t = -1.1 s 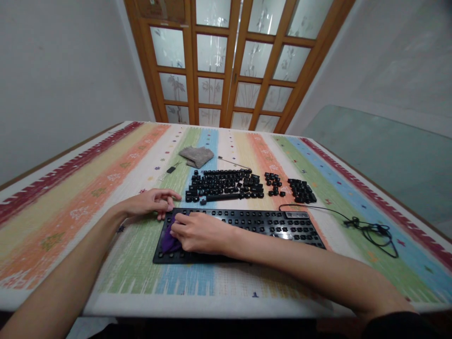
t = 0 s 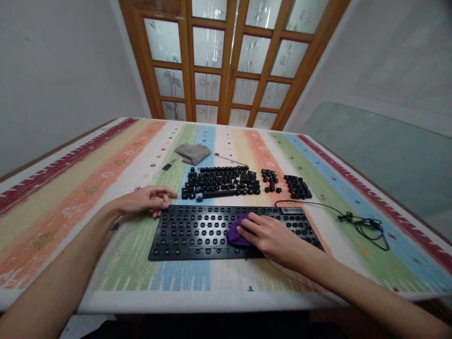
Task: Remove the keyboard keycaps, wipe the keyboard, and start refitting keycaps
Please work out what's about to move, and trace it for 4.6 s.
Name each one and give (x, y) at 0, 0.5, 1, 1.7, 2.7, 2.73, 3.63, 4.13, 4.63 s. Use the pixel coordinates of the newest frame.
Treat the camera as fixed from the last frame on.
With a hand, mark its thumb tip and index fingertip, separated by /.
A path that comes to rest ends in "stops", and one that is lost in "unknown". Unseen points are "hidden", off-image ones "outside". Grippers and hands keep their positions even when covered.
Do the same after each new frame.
purple cleaning cloth: (239, 233) (258, 233) (227, 230) (171, 224) (174, 246) (175, 246) (163, 239) (156, 234) (184, 239)
right hand: (248, 235)/(239, 230) (277, 235)/(259, 233) unknown

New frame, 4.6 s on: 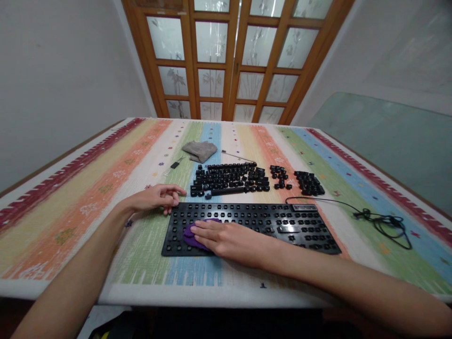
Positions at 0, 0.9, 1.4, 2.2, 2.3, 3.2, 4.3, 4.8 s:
purple cleaning cloth: (195, 236) (258, 237) (284, 238) (246, 216) (226, 222) (187, 245) (276, 244) (291, 242)
right hand: (208, 246)/(193, 237) (281, 243)/(252, 237) (319, 244)/(279, 236) (266, 220)/(244, 214) (246, 227)/(227, 221) (200, 252)/(193, 243) (301, 250)/(268, 244) (321, 245)/(290, 248)

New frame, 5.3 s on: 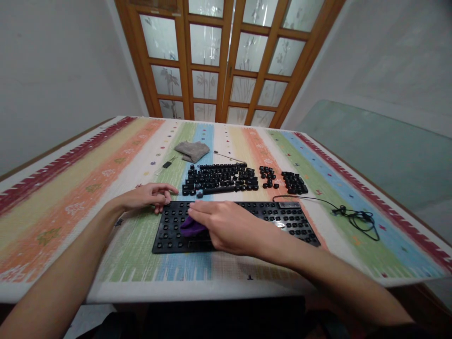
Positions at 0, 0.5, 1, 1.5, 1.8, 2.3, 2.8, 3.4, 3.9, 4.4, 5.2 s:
purple cleaning cloth: (191, 226) (147, 256) (162, 252) (195, 254) (219, 254) (253, 252) (289, 251) (298, 229) (283, 240) (297, 240) (312, 244)
right hand: (210, 224)/(195, 223) (149, 252)/(147, 246) (175, 255)/(163, 244) (208, 259)/(194, 246) (234, 257)/(216, 246) (275, 253)/(249, 244) (313, 254)/(281, 242) (324, 240)/(296, 216) (304, 256)/(279, 240) (317, 246)/(290, 229) (333, 248)/(312, 238)

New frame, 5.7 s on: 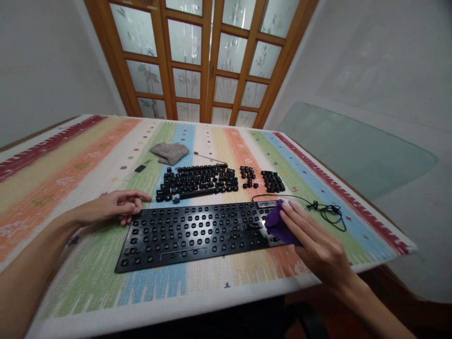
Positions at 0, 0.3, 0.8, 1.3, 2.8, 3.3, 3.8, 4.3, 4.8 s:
purple cleaning cloth: (279, 224) (276, 231) (295, 226) (266, 222) (269, 209) (277, 238) (262, 213) (264, 229) (248, 213)
right hand: (300, 233)/(276, 214) (295, 236)/(271, 228) (308, 227)/(286, 211) (289, 226)/(258, 220) (289, 221)/(266, 208) (300, 240)/(271, 234) (285, 230)/(259, 216) (283, 227)/(257, 224) (270, 232)/(243, 218)

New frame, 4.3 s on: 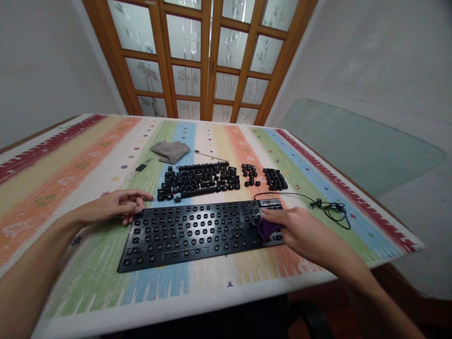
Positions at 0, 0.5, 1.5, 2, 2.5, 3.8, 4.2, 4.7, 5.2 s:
purple cleaning cloth: (268, 228) (251, 211) (242, 222) (227, 209) (240, 247) (205, 214) (208, 222) (230, 203) (239, 214)
right hand: (287, 226)/(260, 222) (274, 230)/(246, 216) (263, 230)/(237, 222) (247, 227)/(226, 210) (258, 263)/(238, 257) (228, 230)/(203, 216) (222, 236)/(206, 231) (249, 209)/(231, 208) (257, 221)/(238, 215)

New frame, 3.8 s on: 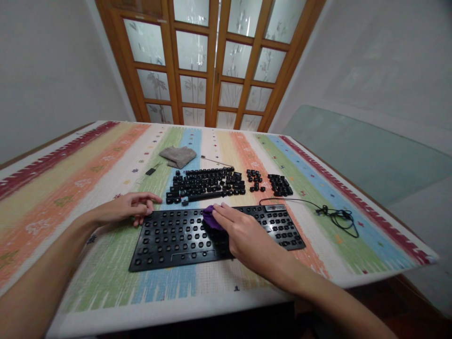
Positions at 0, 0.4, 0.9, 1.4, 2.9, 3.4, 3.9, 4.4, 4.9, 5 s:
purple cleaning cloth: (212, 218) (214, 225) (236, 207) (244, 219) (252, 238) (248, 217) (268, 239) (264, 222) (266, 219) (265, 216)
right hand: (235, 233)/(210, 219) (228, 240)/(213, 235) (255, 214)/(237, 212) (262, 226)/(243, 220) (281, 244)/(256, 238) (263, 236)/(241, 223) (298, 248)/(261, 232) (288, 231)/(259, 219) (287, 231)/(262, 212) (285, 230)/(262, 209)

